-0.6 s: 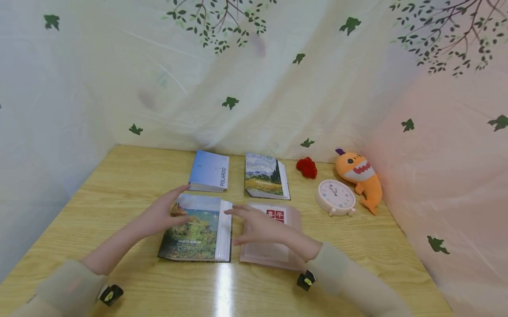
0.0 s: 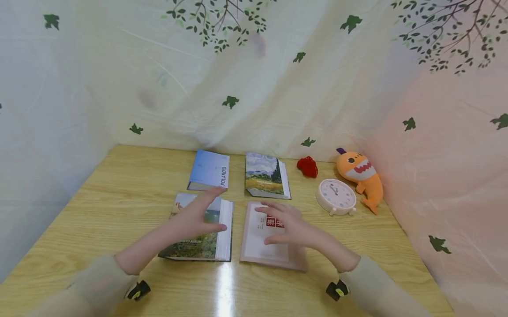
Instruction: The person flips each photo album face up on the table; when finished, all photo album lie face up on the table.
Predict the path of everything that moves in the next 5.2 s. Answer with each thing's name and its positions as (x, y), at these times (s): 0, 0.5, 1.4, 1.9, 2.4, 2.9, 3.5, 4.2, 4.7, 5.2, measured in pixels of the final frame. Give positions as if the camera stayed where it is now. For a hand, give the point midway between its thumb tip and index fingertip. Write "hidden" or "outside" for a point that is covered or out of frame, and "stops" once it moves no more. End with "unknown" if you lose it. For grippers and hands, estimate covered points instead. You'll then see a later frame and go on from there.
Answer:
pink photo album with red Chinese characters: (272, 234) (272, 234) (272, 234) (272, 233) (273, 231) (270, 228) (265, 222) (257, 217) (255, 213) (254, 206)
left hand: (228, 207) (251, 222) (255, 237) (254, 237) (255, 237) (259, 233) (262, 213) (257, 204) (261, 200) (263, 194)
right hand: (260, 225) (287, 228) (293, 226) (293, 215) (296, 208) (298, 197) (287, 194) (268, 203) (265, 200) (263, 197)

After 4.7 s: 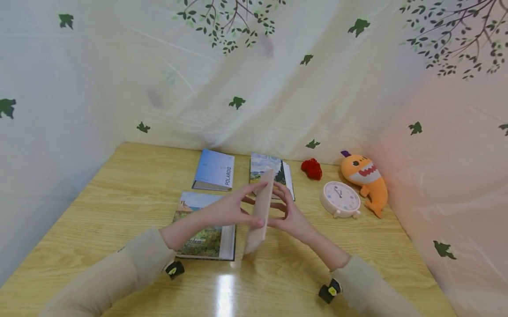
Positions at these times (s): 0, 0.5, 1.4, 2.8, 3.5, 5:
pink photo album with red Chinese characters: (260, 212) (259, 206) (264, 210) (271, 218) (269, 224) (273, 231)
left hand: (267, 200) (268, 194) (266, 201) (259, 205) (254, 210) (255, 218)
right hand: (270, 200) (268, 197) (276, 198) (288, 204) (287, 208) (284, 220)

